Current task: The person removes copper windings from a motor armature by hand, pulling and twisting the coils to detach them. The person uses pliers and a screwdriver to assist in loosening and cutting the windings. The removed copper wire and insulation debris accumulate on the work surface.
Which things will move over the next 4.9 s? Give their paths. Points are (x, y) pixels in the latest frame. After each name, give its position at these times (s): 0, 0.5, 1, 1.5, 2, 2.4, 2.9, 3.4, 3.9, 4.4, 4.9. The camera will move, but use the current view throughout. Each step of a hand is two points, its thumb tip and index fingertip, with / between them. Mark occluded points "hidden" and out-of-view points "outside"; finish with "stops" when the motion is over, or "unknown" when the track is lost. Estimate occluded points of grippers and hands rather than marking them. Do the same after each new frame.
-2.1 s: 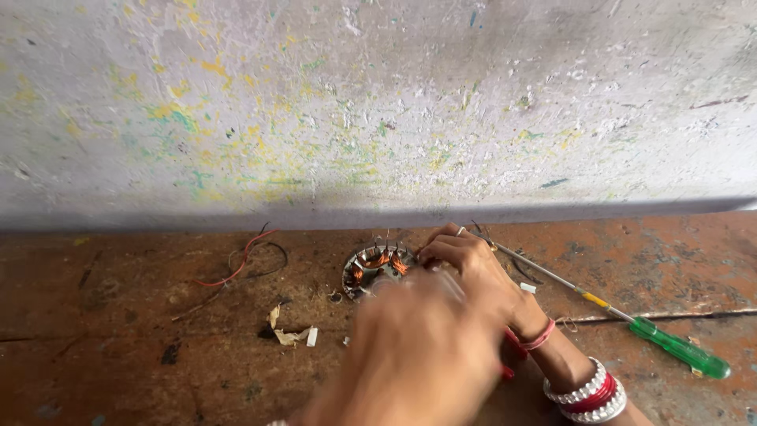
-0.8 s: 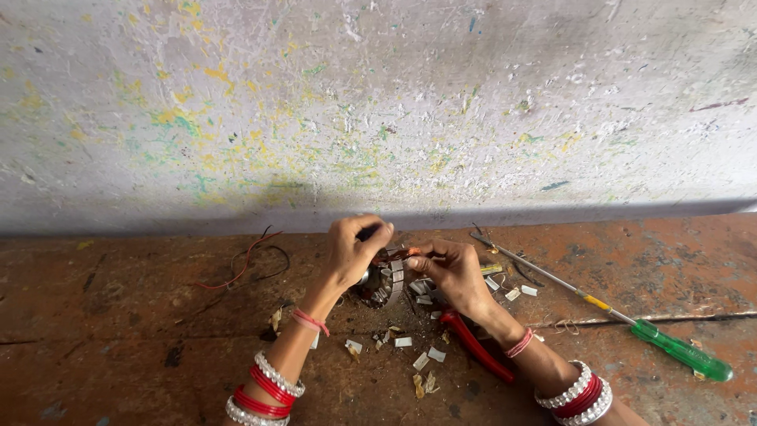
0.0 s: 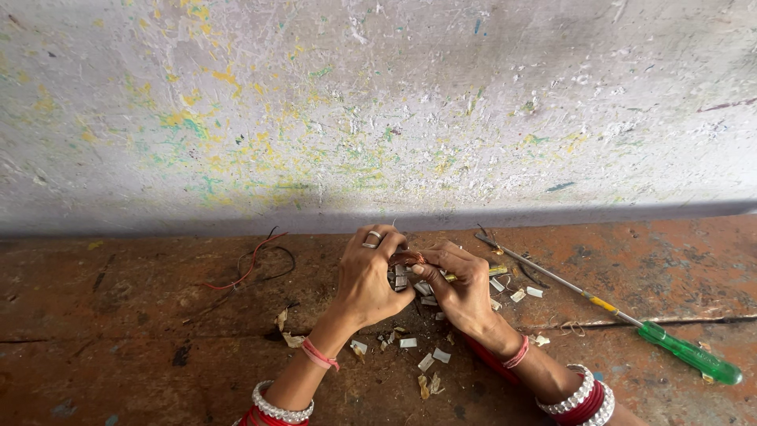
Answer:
round metal motor armature: (399, 276) (399, 275) (394, 273) (394, 274) (386, 266) (384, 266) (383, 264) (392, 264) (392, 269) (394, 270) (389, 264)
copper wire coil: (407, 257) (412, 257) (400, 257) (388, 249) (362, 236) (358, 243) (371, 254) hidden hidden hidden (385, 261)
left hand: (410, 285)/(399, 246) (416, 290)/(401, 226) (416, 285)/(401, 232) (395, 254)/(386, 216) (345, 232)/(348, 230) (350, 256)/(345, 248) (367, 263)/(356, 274) (388, 263)/(387, 245) (388, 264)/(383, 268) (400, 263)/(393, 259) (405, 276)/(389, 234)
right hand: (418, 270)/(417, 257) (412, 273)/(413, 257) (411, 276)/(405, 273) (407, 283)/(408, 246) (382, 299)/(397, 236) (382, 290)/(396, 233) (381, 285)/(396, 232) (383, 290)/(399, 232) (383, 307)/(393, 232) (380, 309)/(397, 231) (398, 278)/(394, 265)

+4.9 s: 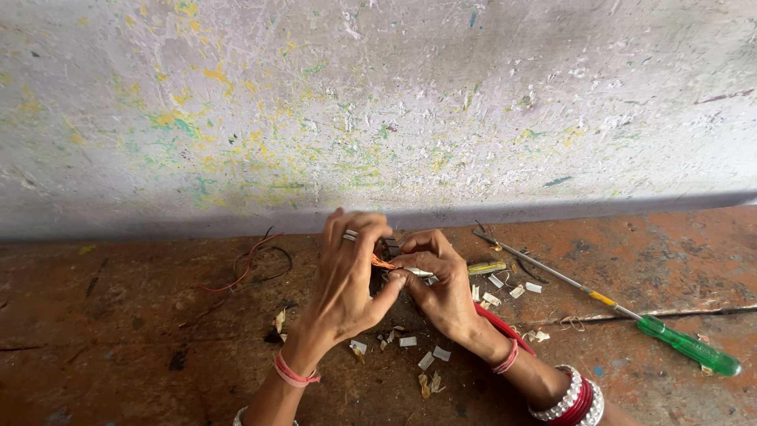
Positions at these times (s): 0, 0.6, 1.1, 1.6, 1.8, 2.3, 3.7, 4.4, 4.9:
round metal motor armature: (386, 264) (384, 264) (384, 276) (386, 283) (386, 284) (387, 279) (383, 267) stops
copper wire coil: (381, 262) (385, 232) (387, 251) (401, 236) (398, 233) (404, 242) (391, 232) (392, 231) (379, 246)
left hand: (401, 276)/(385, 234) (401, 282)/(389, 228) (400, 286)/(392, 240) (388, 260)/(393, 242) (376, 248)/(381, 256) (381, 249)/(390, 227) (403, 288)/(392, 226) (404, 288)/(394, 231) (397, 282)/(389, 259)
right hand: (395, 277)/(391, 265) (413, 251)/(408, 244) (412, 265)/(411, 254) (432, 237)/(424, 232) (431, 235)/(423, 231) (406, 273)/(411, 222) (413, 230)/(399, 233) (411, 234)/(402, 230) (383, 222)/(374, 228)

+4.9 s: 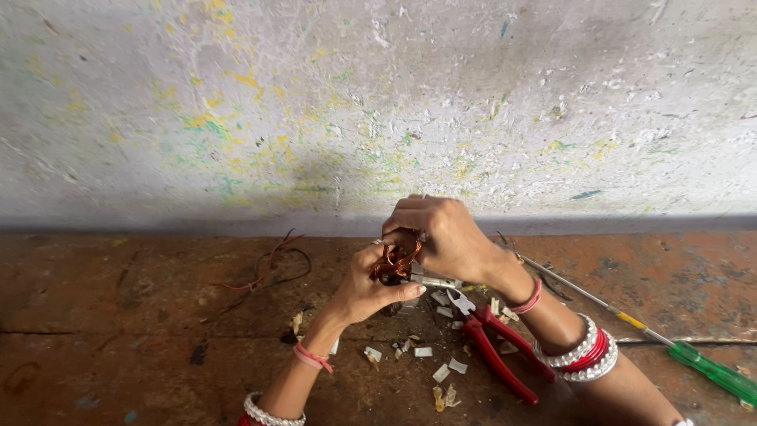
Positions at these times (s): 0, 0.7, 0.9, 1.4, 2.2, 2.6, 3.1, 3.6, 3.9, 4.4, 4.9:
round metal motor armature: (401, 273) (398, 274) (400, 275) (398, 275) (397, 273) (398, 275) (403, 280) (395, 283) (397, 282) (391, 289) (390, 270)
copper wire coil: (400, 253) (368, 228) (366, 230) (370, 235) (341, 244) (346, 267) (471, 283) (467, 301) (459, 304) (445, 309) (432, 313)
left hand: (417, 290)/(409, 267) (353, 229)/(356, 225) (341, 231)/(334, 223) (331, 222)/(343, 222) (295, 218)/(302, 208) (356, 238)/(370, 219) (380, 250)/(382, 250) (404, 272)/(405, 243) (408, 282)/(404, 245) (396, 270)/(399, 251) (406, 275)/(391, 242)
right hand: (405, 230)/(396, 235) (394, 311)/(393, 227) (400, 309)/(394, 234) (400, 312)/(395, 249) (401, 308)/(382, 234) (412, 310)/(407, 246) (433, 253)/(424, 249) (429, 280)/(432, 281) (438, 293)/(435, 290) (417, 268)/(428, 277) (422, 275)/(419, 273)

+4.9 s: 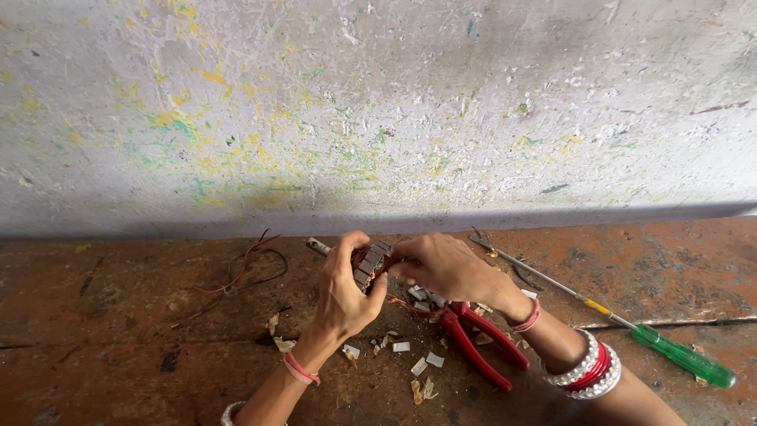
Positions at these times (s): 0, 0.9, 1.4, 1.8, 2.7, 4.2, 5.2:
round metal motor armature: (369, 266) (400, 274) (396, 279) (389, 283) (372, 271) (375, 273) (395, 274)
copper wire coil: (412, 308) (427, 293) hidden hidden (395, 201) (400, 193) (418, 186)
left hand: (385, 271)/(368, 238) (411, 291)/(390, 239) (408, 284)/(374, 223) (404, 281)/(372, 225) (365, 244)/(375, 231) (385, 269)/(371, 219) (411, 286)/(388, 233)
right hand: (400, 270)/(397, 268) (408, 240)/(405, 237) (402, 266)/(402, 263) (388, 268)/(390, 266) (398, 288)/(394, 259) (400, 262)/(393, 256) (419, 257)/(414, 249)

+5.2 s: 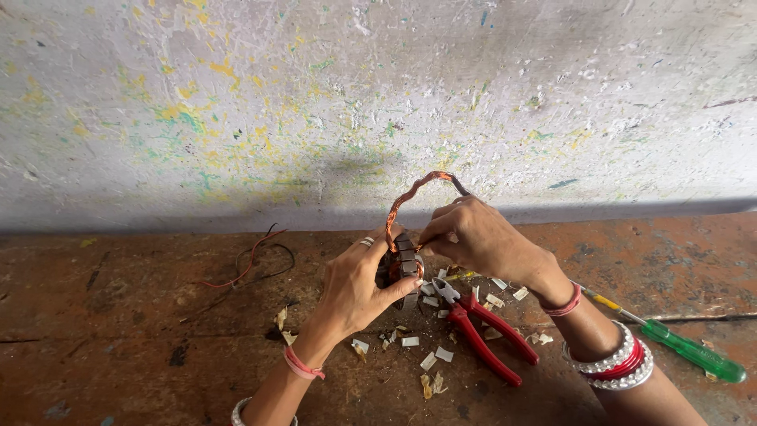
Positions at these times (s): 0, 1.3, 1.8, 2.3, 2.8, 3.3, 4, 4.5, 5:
round metal motor armature: (402, 269) (402, 270) (402, 276) (402, 275) (389, 280) (406, 293) (400, 284) stops
copper wire coil: (426, 180) (421, 174) (419, 179) (413, 185) (410, 194) (422, 197) (432, 223) (433, 189) (428, 190)
left hand: (419, 282)/(395, 227) (419, 285)/(399, 237) (421, 291)/(399, 249) (418, 290)/(396, 243) (420, 290)/(394, 245) (412, 269)/(388, 272) (391, 255)/(399, 236) (388, 250)/(393, 242) (380, 245)/(379, 251)
right hand: (427, 252)/(422, 244) (423, 248)/(419, 244) (407, 255)/(404, 247) (409, 249)/(398, 234) (394, 270)/(393, 266) (393, 259)/(388, 249) (454, 226)/(444, 229) (486, 163)/(434, 150) (472, 184)/(437, 185)

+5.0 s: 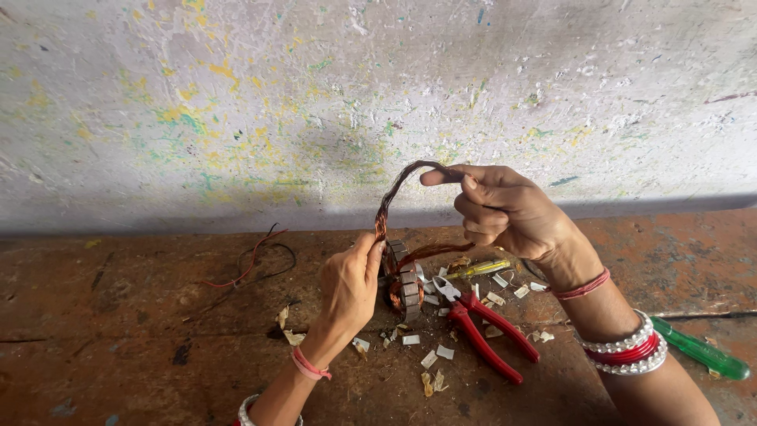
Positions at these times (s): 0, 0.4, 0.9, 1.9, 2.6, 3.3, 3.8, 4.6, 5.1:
round metal motor armature: (402, 284) (398, 283) (395, 269) (394, 268) (399, 271) (405, 269) (410, 268) (416, 270) (421, 271)
copper wire coil: (426, 189) (401, 189) (371, 189) (351, 193) (382, 192) (390, 189) (403, 195) (390, 196) (411, 185)
left hand: (379, 245)/(378, 250) (367, 243)/(369, 247) (363, 251)/(363, 258) (374, 246)/(374, 254) (411, 274)/(398, 252) (412, 275)/(395, 220) (407, 274)/(402, 236) (406, 277)/(406, 252) (383, 259)/(372, 231)
right hand: (468, 182)/(434, 184) (428, 230)/(454, 170) (411, 271)/(403, 251) (403, 267)/(389, 247) (420, 270)/(421, 268) (410, 262)/(403, 250) (428, 238)/(427, 233) (424, 215)/(423, 205) (435, 204)/(435, 200)

